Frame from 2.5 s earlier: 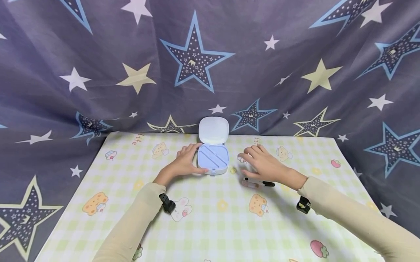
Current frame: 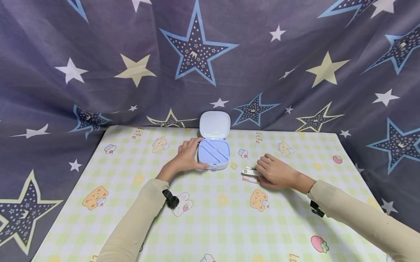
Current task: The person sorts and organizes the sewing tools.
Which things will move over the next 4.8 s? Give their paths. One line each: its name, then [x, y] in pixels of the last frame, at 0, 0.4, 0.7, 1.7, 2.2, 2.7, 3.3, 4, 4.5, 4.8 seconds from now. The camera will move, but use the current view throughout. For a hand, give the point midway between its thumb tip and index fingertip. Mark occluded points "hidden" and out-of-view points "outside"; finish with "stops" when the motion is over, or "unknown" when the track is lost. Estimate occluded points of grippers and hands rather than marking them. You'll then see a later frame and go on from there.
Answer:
white and black thread snips: [255, 173] [248, 164] [246, 155] [225, 141] [218, 143] [214, 146] [211, 148] stops
right hand: [253, 174] [247, 164] [244, 156] [224, 143] [218, 145] [214, 149] [212, 151] stops

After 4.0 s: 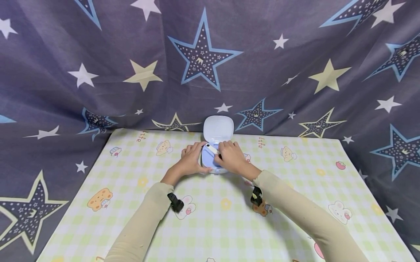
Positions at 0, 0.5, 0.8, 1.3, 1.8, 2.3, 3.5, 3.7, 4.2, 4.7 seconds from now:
right hand: [214, 154] [214, 154] [214, 155] [214, 155] [214, 156] [214, 156] [239, 169] [241, 174] [243, 182] [247, 183]

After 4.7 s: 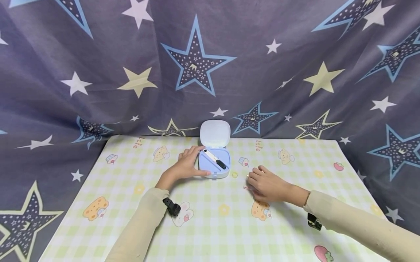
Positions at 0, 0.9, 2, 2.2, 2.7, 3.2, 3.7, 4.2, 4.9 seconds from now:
small pink tube: [246, 188] [246, 188] [238, 174] [234, 167] [227, 156] [223, 151] [220, 152] stops
right hand: [244, 187] [245, 187] [237, 173] [234, 167] [228, 155] [223, 151] [220, 150] [217, 150] [216, 151]

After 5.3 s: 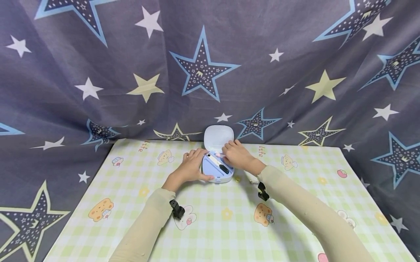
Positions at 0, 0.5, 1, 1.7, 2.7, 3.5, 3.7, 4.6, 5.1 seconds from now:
small gold thimble: [238, 179] [238, 179] [238, 179] [238, 179] [236, 179] [236, 180] [236, 179] [237, 177] [237, 166]
right hand: [219, 156] [219, 155] [222, 156] [231, 165] [233, 179] [233, 180] [233, 180] [235, 177] [233, 165]

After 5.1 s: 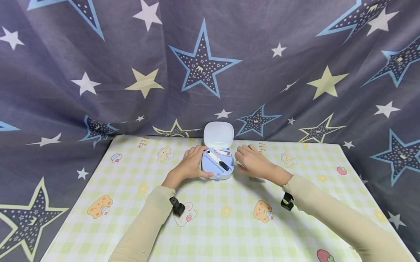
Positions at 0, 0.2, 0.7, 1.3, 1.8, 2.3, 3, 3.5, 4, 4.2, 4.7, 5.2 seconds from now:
small gold thimble: [237, 164] [235, 159] [230, 157] stops
small metal needle threader: [257, 180] [257, 180] [257, 180] [257, 180] [257, 180] [257, 180] [257, 180] [257, 180] [254, 179] [254, 179] [254, 178] [249, 166]
right hand: [234, 162] [230, 158] [224, 156] [224, 156] [222, 158] [224, 156] [250, 170] [252, 174] [254, 176] [254, 177] [253, 177] [248, 161]

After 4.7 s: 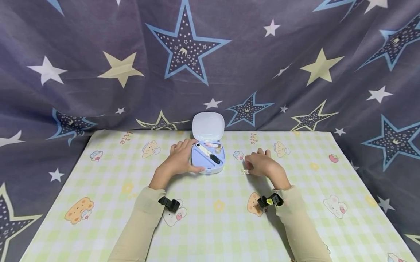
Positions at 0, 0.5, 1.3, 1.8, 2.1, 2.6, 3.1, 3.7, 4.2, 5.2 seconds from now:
small metal needle threader: [246, 172] [241, 159] [231, 129] [224, 129] [217, 131] [205, 144] [196, 158] [196, 162] [197, 160] [198, 159]
right hand: [246, 170] [240, 154] [233, 126] [223, 124] [215, 128] [204, 141] [195, 158] [196, 159] [197, 157] [198, 156]

